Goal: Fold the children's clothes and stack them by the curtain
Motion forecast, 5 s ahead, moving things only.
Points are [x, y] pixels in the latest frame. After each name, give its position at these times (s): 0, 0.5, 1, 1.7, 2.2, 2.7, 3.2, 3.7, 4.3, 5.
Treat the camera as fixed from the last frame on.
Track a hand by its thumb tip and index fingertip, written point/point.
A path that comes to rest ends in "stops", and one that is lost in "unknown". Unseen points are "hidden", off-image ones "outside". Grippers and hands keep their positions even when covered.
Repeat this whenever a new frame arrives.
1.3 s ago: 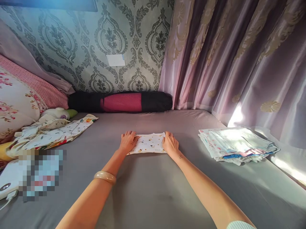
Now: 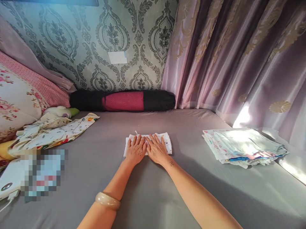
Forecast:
right hand: [148, 145]/[146, 138] [152, 143]/[153, 136] [152, 144]/[153, 136] unknown

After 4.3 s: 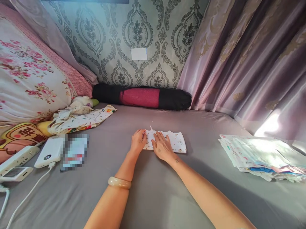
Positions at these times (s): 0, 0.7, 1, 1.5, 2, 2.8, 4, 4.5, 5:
left hand: [144, 134]/[147, 131] [140, 131]/[142, 130] [138, 131]/[141, 130] [136, 128]/[138, 128] [137, 128]/[138, 128] [157, 140]/[157, 135] [152, 136]/[154, 134] [149, 133]/[149, 132] [150, 133]/[149, 132]
right hand: [153, 140]/[154, 135] [147, 139]/[148, 132] [147, 140]/[148, 133] [140, 138]/[143, 131] [140, 139]/[142, 131] unknown

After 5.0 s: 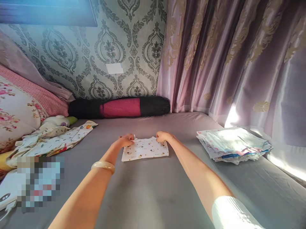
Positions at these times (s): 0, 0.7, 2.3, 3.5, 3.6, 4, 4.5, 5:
left hand: [133, 142]/[132, 142] [132, 139]/[130, 139] [130, 157]/[134, 156] [144, 148]/[143, 142] [144, 149]/[143, 142] [144, 149]/[143, 142] [141, 148]/[138, 142] [138, 147]/[136, 142]
right hand: [158, 141]/[156, 140] [159, 138]/[160, 138] [163, 152]/[159, 153] [148, 147]/[147, 140] [148, 148]/[147, 141] [149, 147]/[147, 141] [150, 147]/[150, 140] [154, 144]/[155, 138]

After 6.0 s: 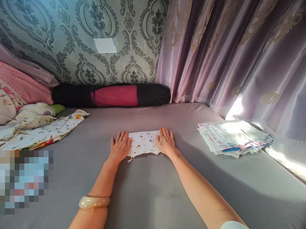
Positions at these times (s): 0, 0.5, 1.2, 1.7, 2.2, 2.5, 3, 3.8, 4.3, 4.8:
left hand: [130, 139]/[127, 133] [126, 135]/[127, 131] [120, 132]/[122, 132] [117, 131]/[120, 132] [115, 131]/[119, 132] [115, 131]/[118, 132] [114, 131]/[117, 131] [111, 130]/[115, 131] [114, 131]/[118, 131] [119, 131]/[122, 132]
right hand: [158, 135]/[160, 129] [151, 137]/[152, 129] [147, 137]/[149, 131] [140, 140]/[142, 132] [131, 142]/[133, 133] [131, 142]/[133, 134] [120, 142]/[124, 133] [116, 145]/[120, 135] [124, 142]/[126, 134] [127, 143]/[127, 135]

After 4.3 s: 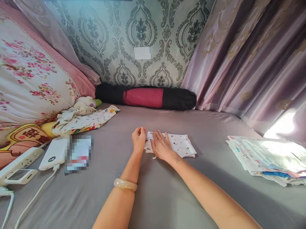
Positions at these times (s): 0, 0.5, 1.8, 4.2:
white baby shirt with small colorful prints: [169, 144] [167, 144] [169, 144] [247, 143]
left hand: [143, 128]/[146, 129] [148, 129]/[149, 130] [169, 146]/[168, 138] [233, 135]/[220, 134]
right hand: [151, 140]/[152, 133] [154, 142]/[153, 134] [175, 143]/[176, 136] [274, 139]/[276, 142]

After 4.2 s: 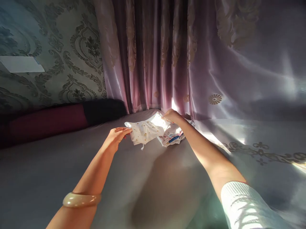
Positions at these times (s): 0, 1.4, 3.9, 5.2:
white baby shirt with small colorful prints: [146, 130] [174, 124] [150, 133] [150, 133]
left hand: [135, 129]/[131, 131] [167, 126]/[164, 130] [66, 165]/[68, 162] outside
right hand: [162, 119]/[164, 121] [183, 118]/[184, 117] [138, 134]/[137, 127] [88, 169]/[94, 158]

